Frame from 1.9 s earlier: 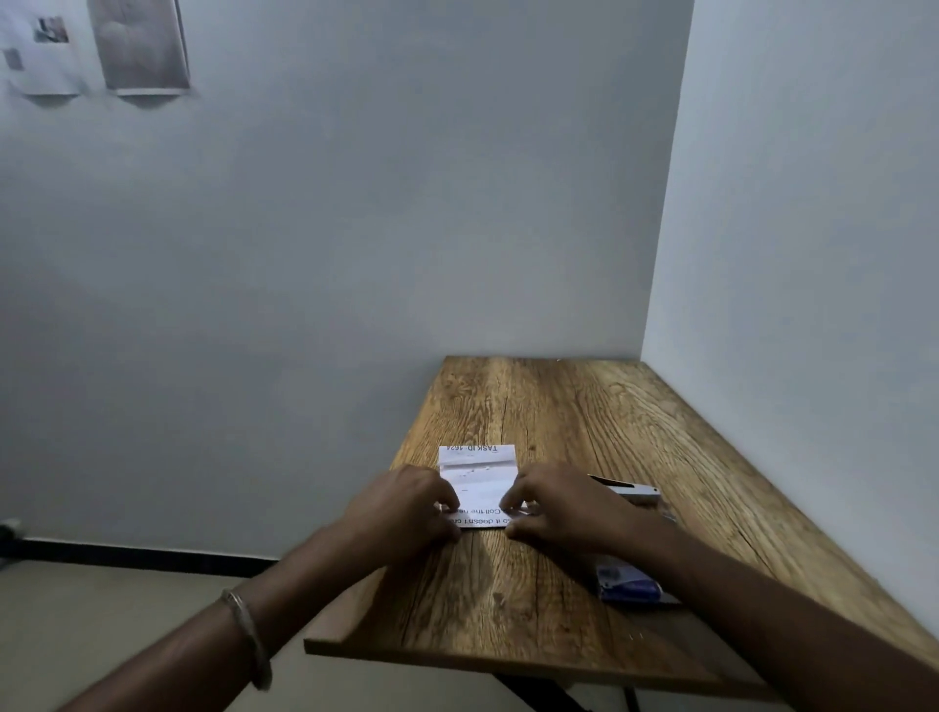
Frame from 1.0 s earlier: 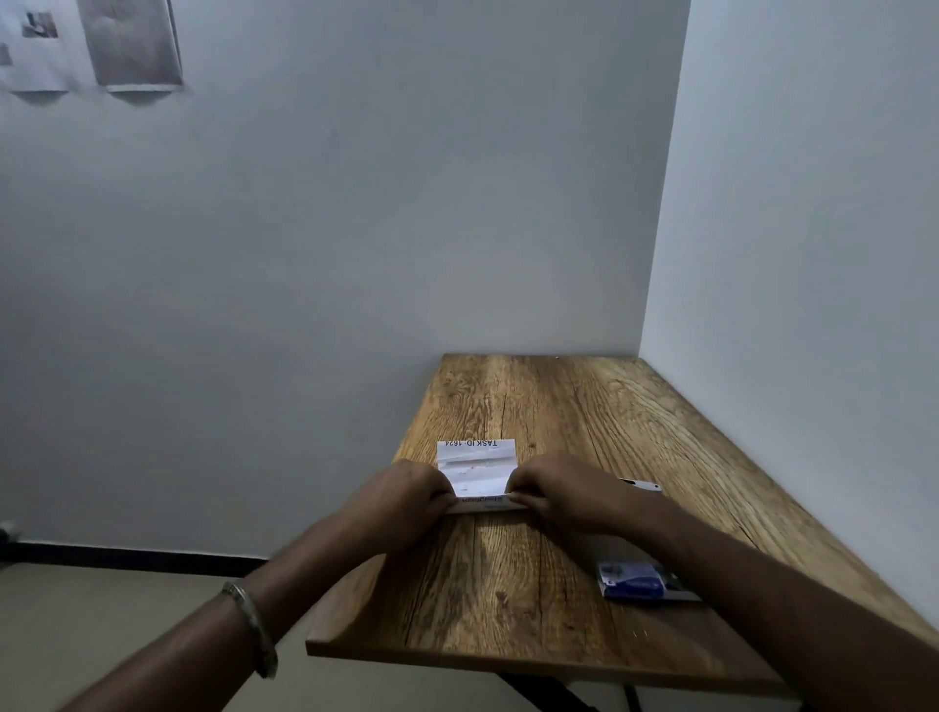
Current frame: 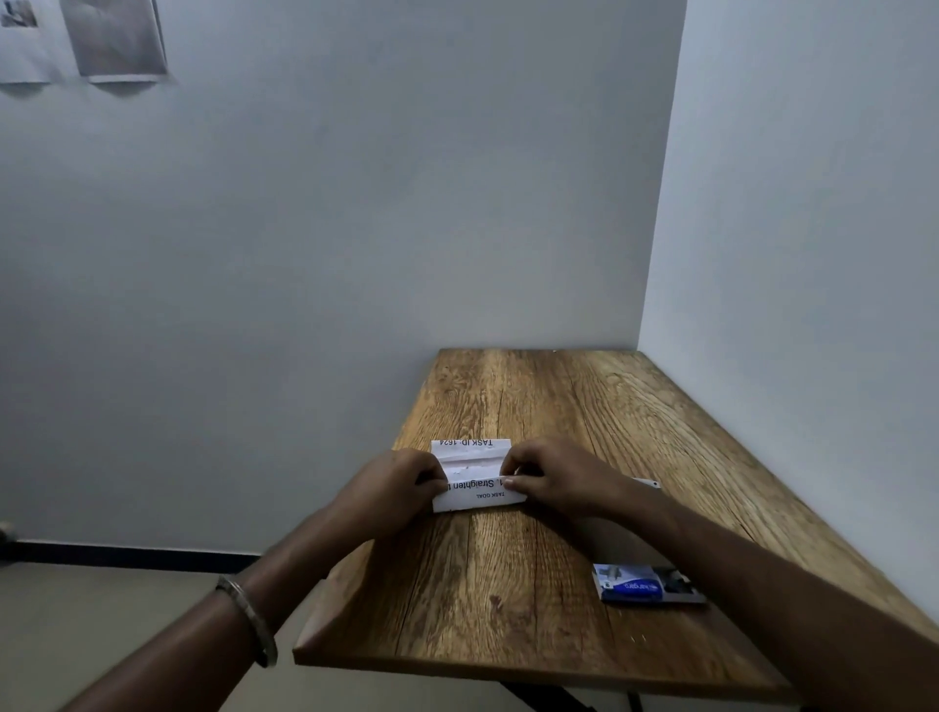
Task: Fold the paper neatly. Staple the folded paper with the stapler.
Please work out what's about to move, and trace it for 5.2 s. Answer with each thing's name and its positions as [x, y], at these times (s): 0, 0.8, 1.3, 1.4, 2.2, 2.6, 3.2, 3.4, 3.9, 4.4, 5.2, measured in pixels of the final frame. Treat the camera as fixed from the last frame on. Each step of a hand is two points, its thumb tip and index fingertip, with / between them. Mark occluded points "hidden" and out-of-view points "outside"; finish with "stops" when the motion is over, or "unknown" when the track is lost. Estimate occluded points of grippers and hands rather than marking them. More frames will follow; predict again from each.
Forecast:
white printed paper: [474, 476] [472, 484] [468, 476] [470, 477] [470, 472] [471, 476] [471, 478] [471, 478] [468, 476] [465, 474] [460, 449]
left hand: [444, 478]/[445, 479] [440, 485]/[439, 485] [490, 522]/[488, 484] [492, 528]/[488, 486] [482, 530]/[489, 484] [467, 532]/[475, 490] [450, 523]/[461, 493] [453, 516]/[462, 494] [451, 496]/[458, 482] [446, 452]/[443, 489] [460, 479]/[454, 485]
right hand: [503, 481]/[499, 478] [500, 489]/[505, 482] [500, 491]/[503, 484] [498, 491]/[503, 483] [493, 543]/[483, 485] [504, 537]/[489, 489] [520, 513]/[504, 495] [511, 505]/[507, 499] [493, 504]/[486, 491] [509, 480]/[521, 486] [547, 466]/[550, 418]

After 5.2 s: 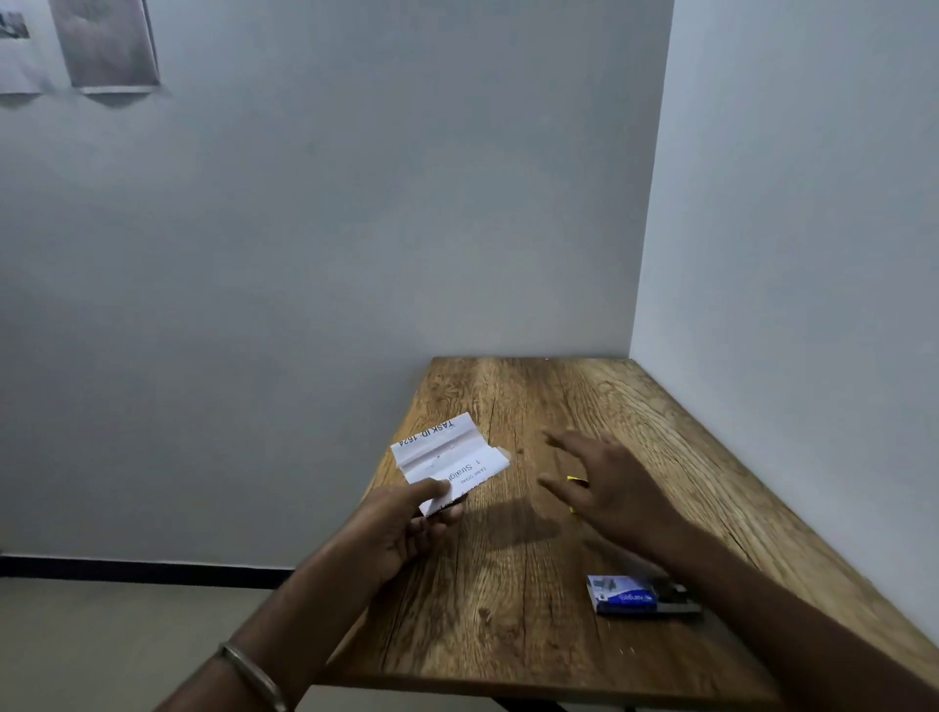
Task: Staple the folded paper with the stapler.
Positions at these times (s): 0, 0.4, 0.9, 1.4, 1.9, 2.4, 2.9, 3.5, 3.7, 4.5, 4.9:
yellow and silver stapler: [577, 489] [592, 498] [537, 495] [513, 496] [510, 494] [509, 504] [510, 502] [514, 504] [511, 504] [533, 490] [609, 494]
left hand: [450, 490]/[443, 496] [458, 491]/[453, 495] [456, 489]/[451, 495] [456, 488]/[450, 494] [462, 493]/[461, 496] stops
right hand: [536, 476]/[540, 428] [589, 509]/[585, 487] [538, 480]/[534, 509] [516, 479]/[505, 508] [508, 470]/[499, 500] [502, 475]/[503, 511] [505, 477]/[506, 508] [507, 479]/[510, 507] [506, 477]/[506, 508] [544, 463]/[529, 491] [612, 499]/[600, 490]

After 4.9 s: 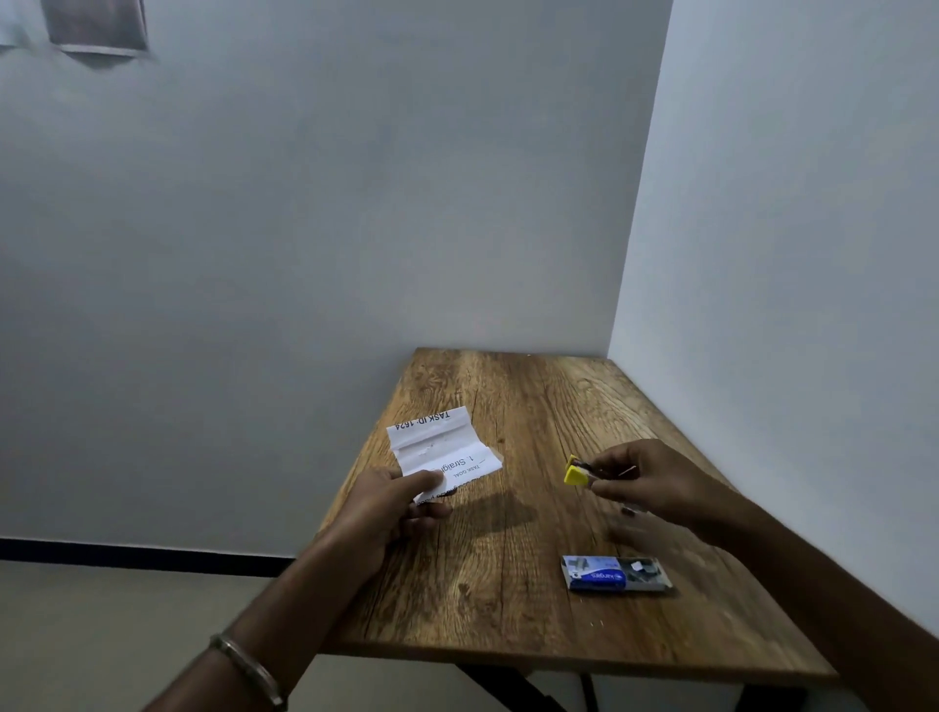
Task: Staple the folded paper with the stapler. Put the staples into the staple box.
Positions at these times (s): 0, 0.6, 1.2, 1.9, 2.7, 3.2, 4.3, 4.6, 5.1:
white printed paper: [443, 452] [447, 456] [450, 458] [443, 462] [444, 474] [443, 454] [441, 369] stops
yellow and silver stapler: [593, 473] [587, 514] stops
left hand: [443, 477]/[442, 478] [446, 484]/[442, 490] [447, 484]/[446, 492] [427, 443]/[404, 470] [419, 496]/[425, 502] [431, 479]/[420, 492] [438, 392]/[429, 392] [438, 389]/[428, 382] [433, 398]/[423, 400]
right hand: [589, 487]/[578, 478] [584, 527]/[572, 494] [542, 474]/[539, 437] [486, 465]/[486, 475] [458, 507]/[467, 509] [452, 493]/[461, 490] [441, 394]/[449, 378] [441, 392]/[449, 375] [449, 399]/[469, 391]

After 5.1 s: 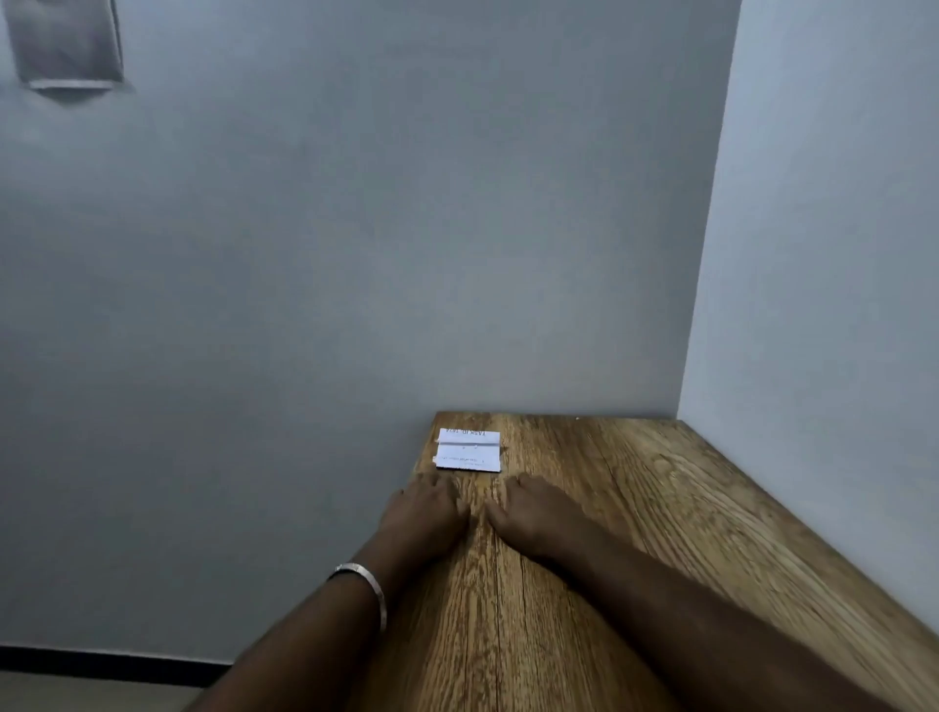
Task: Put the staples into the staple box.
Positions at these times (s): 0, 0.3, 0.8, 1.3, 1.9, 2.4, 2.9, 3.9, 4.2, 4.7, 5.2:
left hand: [462, 497]/[448, 496] [464, 545]/[447, 534] [483, 683]/[488, 688] outside outside outside outside outside outside outside outside
right hand: [484, 499]/[510, 480] [500, 544]/[517, 507] [599, 644]/[596, 645] outside outside outside outside outside outside outside outside

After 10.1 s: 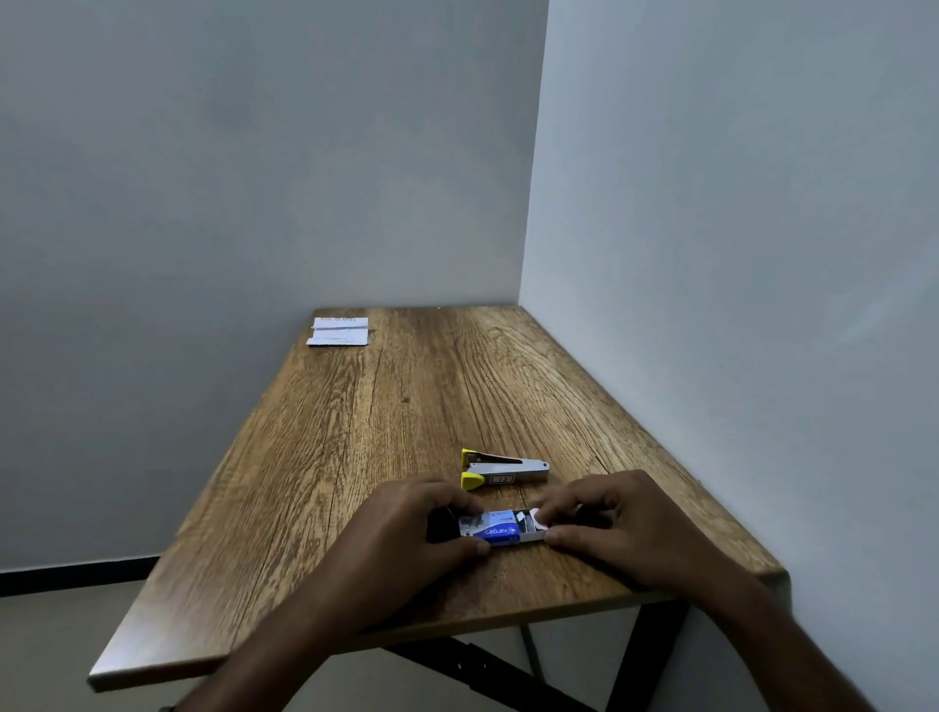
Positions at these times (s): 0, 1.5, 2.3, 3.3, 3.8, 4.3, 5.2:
yellow and silver stapler: [503, 470] [503, 470] [503, 470] [503, 470] [499, 468] [479, 403] [470, 330]
blue staple box: [499, 527] [490, 526] [486, 525] [503, 459] [499, 450] [477, 397] [470, 328]
left hand: [487, 543]/[489, 504] [485, 547]/[484, 493] [469, 547]/[472, 486] [492, 467]/[494, 441] [484, 468]/[490, 436] [468, 408]/[470, 385] [464, 332]/[463, 320]
right hand: [547, 537]/[535, 513] [527, 544]/[514, 495] [515, 543]/[503, 486] [526, 468]/[518, 446] [521, 467]/[510, 440] [493, 411]/[485, 390] [486, 337]/[479, 323]

